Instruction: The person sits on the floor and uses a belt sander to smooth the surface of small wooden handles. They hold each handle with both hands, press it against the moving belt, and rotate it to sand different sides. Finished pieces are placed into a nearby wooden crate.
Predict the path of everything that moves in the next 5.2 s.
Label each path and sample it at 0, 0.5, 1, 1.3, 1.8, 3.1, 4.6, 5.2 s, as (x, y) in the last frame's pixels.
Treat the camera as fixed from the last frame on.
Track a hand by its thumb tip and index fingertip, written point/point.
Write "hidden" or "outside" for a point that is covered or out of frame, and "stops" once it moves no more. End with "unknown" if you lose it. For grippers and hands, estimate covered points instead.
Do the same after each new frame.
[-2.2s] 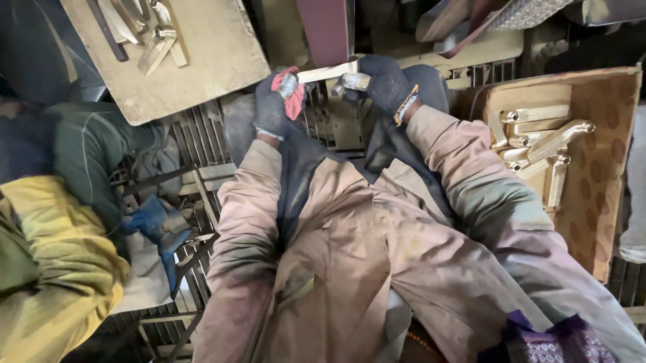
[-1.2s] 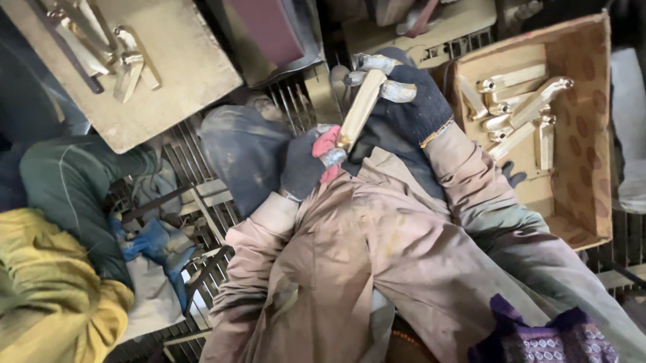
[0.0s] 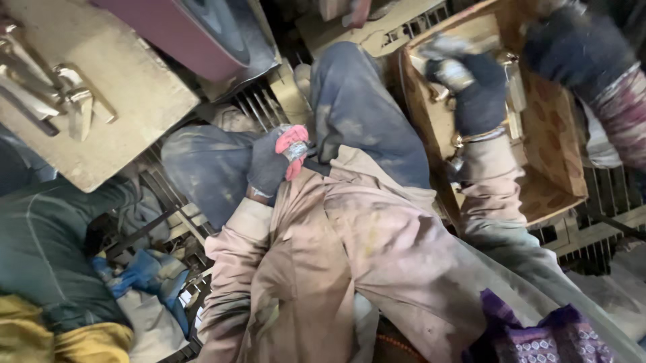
brass lever handle: (89, 95) (89, 95) (89, 95) (81, 87) (129, 114) (270, 151) (233, 81) (236, 79)
left hand: (297, 143)/(301, 142) (240, 135)/(239, 126) (113, 113)/(99, 110) (109, 100)/(86, 98) (119, 124)/(120, 119) (245, 175)/(247, 157) (219, 100)/(215, 88) (229, 101)/(220, 83)
right hand: (442, 66)/(436, 52) (299, 94)/(285, 78) (293, 82)/(281, 71) (288, 81)/(277, 70) (291, 82)/(280, 72) (296, 126)/(284, 120) (240, 72)/(241, 72) (245, 69)/(247, 71)

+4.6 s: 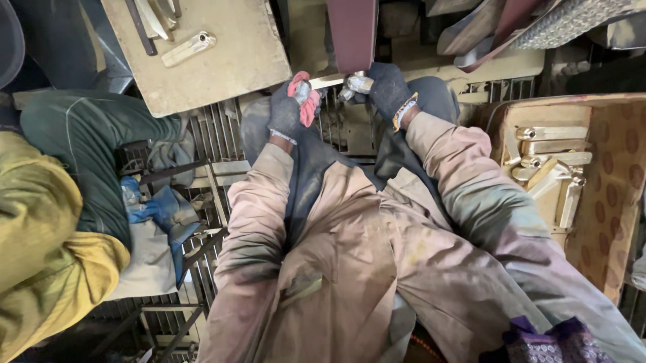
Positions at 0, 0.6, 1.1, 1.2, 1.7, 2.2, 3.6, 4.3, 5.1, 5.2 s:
brass lever handle: (331, 81) (333, 80) (340, 79) (342, 78) (352, 74) (360, 99) (333, 83) (330, 78) stops
left hand: (302, 90)/(303, 77) (309, 93)/(307, 74) (317, 86)/(314, 65) (319, 84)/(320, 66) (324, 83)/(322, 64) (326, 106)/(331, 94) (301, 86)/(303, 86) (304, 88)/(304, 73) (308, 89)/(309, 71) (305, 82)/(309, 70)
right hand: (351, 78)/(349, 78) (355, 78)/(354, 80) (362, 77)/(362, 81) (362, 77)/(362, 80) (368, 80)/(367, 78) (379, 112)/(378, 99) (353, 87)/(349, 88) (348, 78)/(347, 81) (352, 79)/(354, 77) (352, 78)/(355, 76)

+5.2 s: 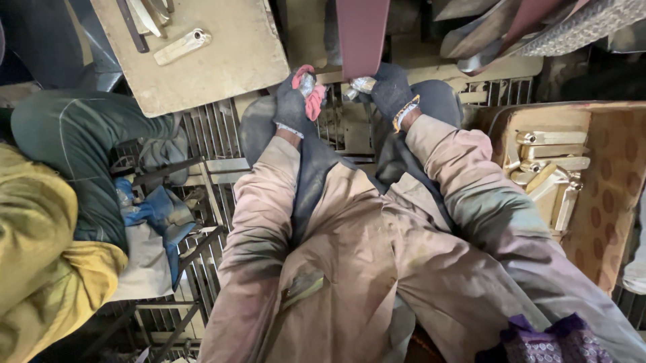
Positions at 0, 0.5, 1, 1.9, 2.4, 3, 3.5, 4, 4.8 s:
brass lever handle: (335, 78) (337, 77) (344, 81) (349, 78) (355, 78) (371, 134) (377, 90) (368, 76) (365, 76)
left hand: (304, 81)/(308, 69) (309, 87)/(310, 68) (312, 90)/(312, 70) (320, 84)/(321, 66) (322, 85)/(324, 68) (333, 148)/(337, 129) (329, 117)/(335, 87) (338, 82)/(345, 87) (330, 90)/(333, 68)
right hand: (354, 81)/(357, 78) (357, 81)/(356, 77) (363, 83)/(361, 81) (368, 80)/(365, 78) (372, 81)/(370, 79) (401, 134)/(393, 116) (392, 105)/(396, 93) (394, 73)/(388, 71) (388, 73)/(384, 71)

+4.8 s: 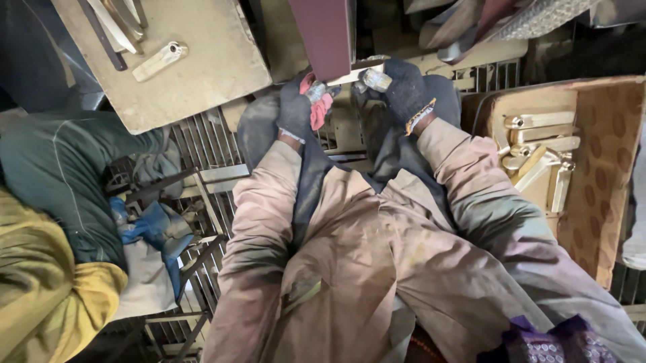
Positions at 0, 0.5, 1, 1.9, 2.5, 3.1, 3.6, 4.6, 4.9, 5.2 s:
brass lever handle: (348, 77) (340, 77) (339, 78) (356, 130) (366, 148) (366, 148) (361, 147) (436, 151) (538, 161) (553, 146)
left hand: (316, 93)/(318, 70) (304, 92)/(312, 77) (304, 83)/(314, 81) (324, 170)/(328, 148) (344, 188)/(349, 174) (343, 192)/(346, 174) (332, 169)/(334, 182) (322, 158)/(331, 145) (320, 154)/(330, 144) (323, 153)/(333, 145)
right hand: (369, 73)/(365, 71) (364, 78)/(359, 68) (361, 75)/(357, 65) (382, 140)/(374, 116) (398, 146)/(383, 122) (396, 159)/(383, 132) (393, 157)/(378, 124) (490, 162)/(482, 154) (582, 183)/(583, 166) (581, 165)/(580, 148)

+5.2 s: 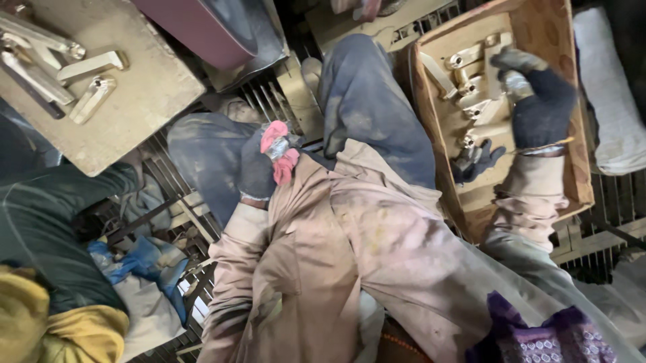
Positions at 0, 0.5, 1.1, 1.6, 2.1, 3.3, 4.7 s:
brass lever handle: (498, 69) (505, 40) stops
brass lever handle: hidden hidden (41, 87) (54, 83) (44, 100) (261, 148) (290, 144)
left hand: (273, 139)/(281, 129) (271, 139)/(270, 133) (103, 134)/(89, 125) (55, 88)/(64, 95) (54, 113)/(46, 115) (240, 163)/(221, 148) (269, 167)/(272, 146)
right hand: (512, 74)/(506, 57) (326, 90)/(313, 67) (305, 75)/(295, 64) (297, 72)/(288, 60) (299, 72)/(291, 62) (292, 122)/(283, 105) (319, 142)/(300, 130)

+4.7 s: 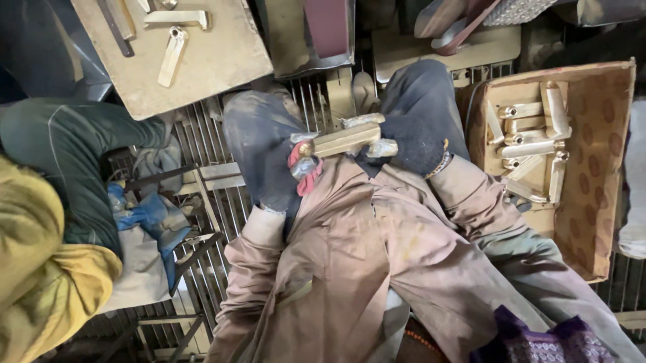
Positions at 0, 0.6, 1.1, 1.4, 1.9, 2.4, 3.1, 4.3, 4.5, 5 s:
brass lever handle: (343, 140) (317, 73) (313, 66) (311, 67) (315, 66) (322, 64) (342, 65) (323, 63) stops
left hand: (309, 157)/(316, 139) (282, 89)/(287, 82) (283, 74)/(289, 70) (284, 71)/(291, 72) (290, 70)/(304, 76) (302, 73)/(301, 66) (317, 67)/(327, 83) (294, 71)/(297, 64) (295, 70)/(297, 67) (297, 70)/(298, 72)
right hand: (373, 146)/(355, 131) (339, 79)/(335, 74) (332, 57)/(329, 64) (332, 60)/(332, 65) (336, 60)/(336, 65) (340, 57)/(342, 64) (358, 80)/(363, 76) (343, 66)/(339, 67) (340, 66)/(340, 66) (340, 62)/(340, 64)

